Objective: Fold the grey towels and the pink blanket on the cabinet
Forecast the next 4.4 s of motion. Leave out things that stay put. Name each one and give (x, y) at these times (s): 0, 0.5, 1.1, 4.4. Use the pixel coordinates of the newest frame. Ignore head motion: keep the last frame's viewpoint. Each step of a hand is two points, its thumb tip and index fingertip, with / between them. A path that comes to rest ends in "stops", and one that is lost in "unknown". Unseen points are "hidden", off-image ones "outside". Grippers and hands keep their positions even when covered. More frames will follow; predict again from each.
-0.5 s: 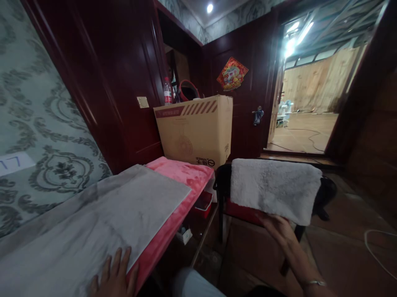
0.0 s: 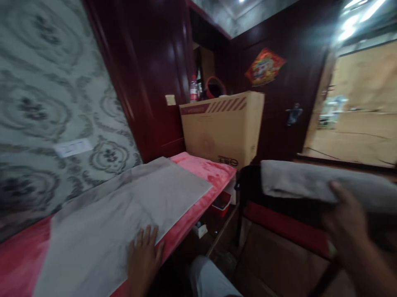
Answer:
grey towel with white tag: (246, 164) (184, 133) (134, 256) (149, 236)
left hand: (158, 242)/(156, 229) (103, 262)/(121, 245) (99, 294)/(98, 281) (66, 275)/(79, 249)

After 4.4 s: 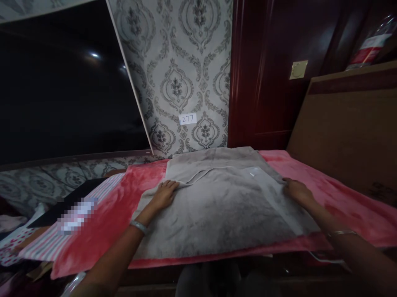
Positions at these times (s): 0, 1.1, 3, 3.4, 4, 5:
grey towel with white tag: (220, 210) (205, 215) (197, 83) (211, 170) (213, 185) (213, 188)
left hand: (171, 194)/(178, 184) (166, 178)/(165, 179) (85, 45)/(91, 39) (150, 198)/(160, 192) (141, 229)/(147, 226) (136, 231)/(140, 228)

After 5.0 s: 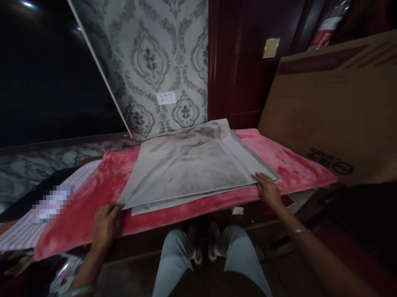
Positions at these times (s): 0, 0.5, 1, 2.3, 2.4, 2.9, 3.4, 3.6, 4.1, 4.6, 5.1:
left hand: (119, 210)/(124, 208) (121, 212)/(128, 207) (114, 217)/(123, 210) (143, 215)/(152, 209) (143, 216)/(152, 210) (140, 216)/(153, 202) (146, 211)/(159, 196) (147, 211)/(163, 198) (157, 199)/(163, 194) (174, 158)/(174, 153) (172, 152)/(170, 148)
right hand: (256, 182)/(249, 177) (255, 181)/(248, 175) (260, 186)/(251, 180) (227, 195)/(215, 189) (227, 197)/(215, 190) (255, 189)/(240, 177) (263, 187)/(249, 174) (266, 190)/(251, 177) (263, 175)/(256, 171) (237, 148)/(237, 146) (231, 141)/(235, 141)

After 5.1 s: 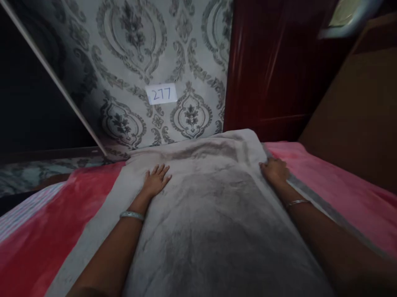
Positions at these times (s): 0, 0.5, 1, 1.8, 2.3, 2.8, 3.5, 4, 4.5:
left hand: (168, 176)/(167, 167) (164, 174)/(161, 167) (161, 173)/(160, 169) (173, 179)/(168, 170) (157, 175)/(150, 169) (167, 196)/(164, 183) (95, 277)/(102, 246) outside outside

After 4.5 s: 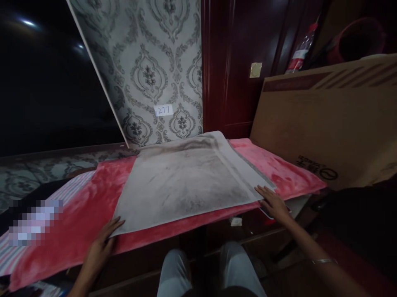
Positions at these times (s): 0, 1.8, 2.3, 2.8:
left hand: (114, 234)/(123, 223) (54, 244)/(58, 250) (76, 235)/(75, 238) (95, 225)/(93, 229)

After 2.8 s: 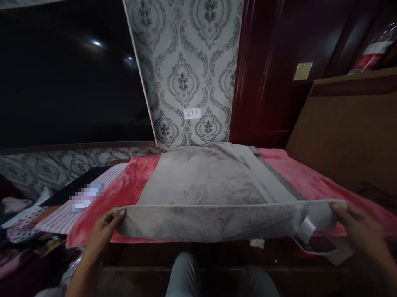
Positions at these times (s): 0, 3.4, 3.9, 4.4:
grey towel with white tag: (214, 190) (214, 199) (214, 200) (217, 207)
left hand: (128, 212)/(125, 214) (151, 175)/(151, 175) (139, 176)/(138, 174) (126, 177)/(129, 176)

